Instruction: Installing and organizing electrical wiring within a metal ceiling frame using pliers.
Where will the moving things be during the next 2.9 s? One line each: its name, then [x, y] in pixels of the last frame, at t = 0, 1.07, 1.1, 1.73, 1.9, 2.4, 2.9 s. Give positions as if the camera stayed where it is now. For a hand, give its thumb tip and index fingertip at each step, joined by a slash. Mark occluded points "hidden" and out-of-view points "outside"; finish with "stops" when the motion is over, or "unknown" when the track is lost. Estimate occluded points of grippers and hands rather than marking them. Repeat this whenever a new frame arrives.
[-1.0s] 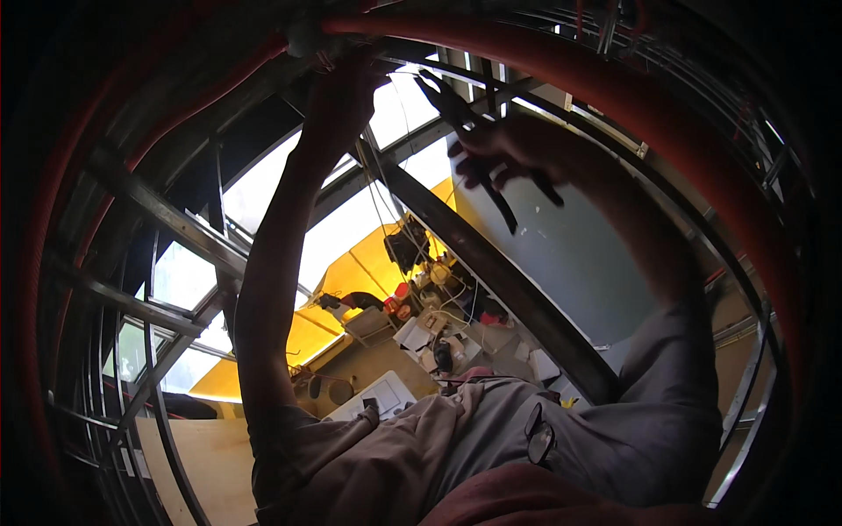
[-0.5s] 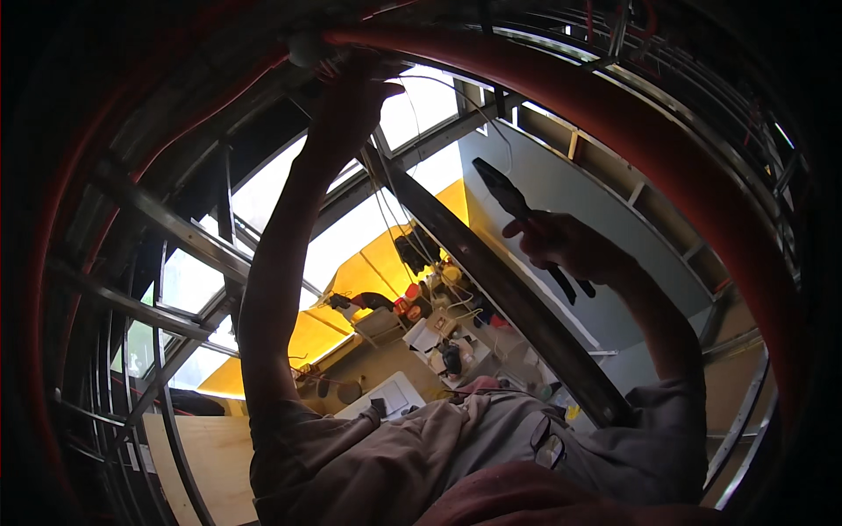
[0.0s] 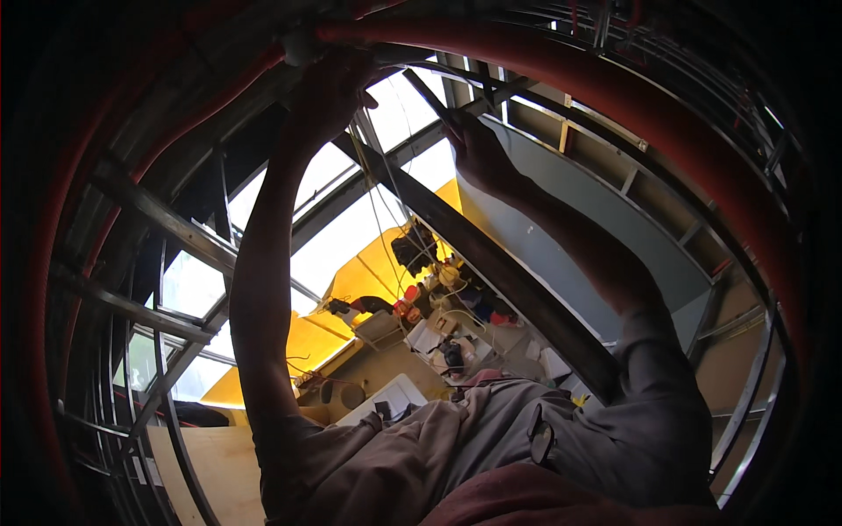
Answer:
black pliers: [437, 105] [422, 81] [423, 79] [431, 120] [438, 122] [452, 133] [525, 111]
thin white electrical wire: [441, 71] [488, 81] [489, 80] [416, 68] [423, 74] [428, 82] [448, 92]
left hand: [376, 62]/[376, 55] [381, 54]/[379, 57] [383, 55]/[381, 56] [359, 81]/[372, 61] [365, 76]/[374, 59] [367, 83]/[374, 65] [373, 79]/[381, 69]
right hand: [447, 129]/[445, 118] [428, 92]/[426, 71] [426, 93]/[426, 73] [412, 123]/[418, 145] [419, 106]/[425, 137] [466, 149]/[482, 160] [530, 109]/[528, 98]

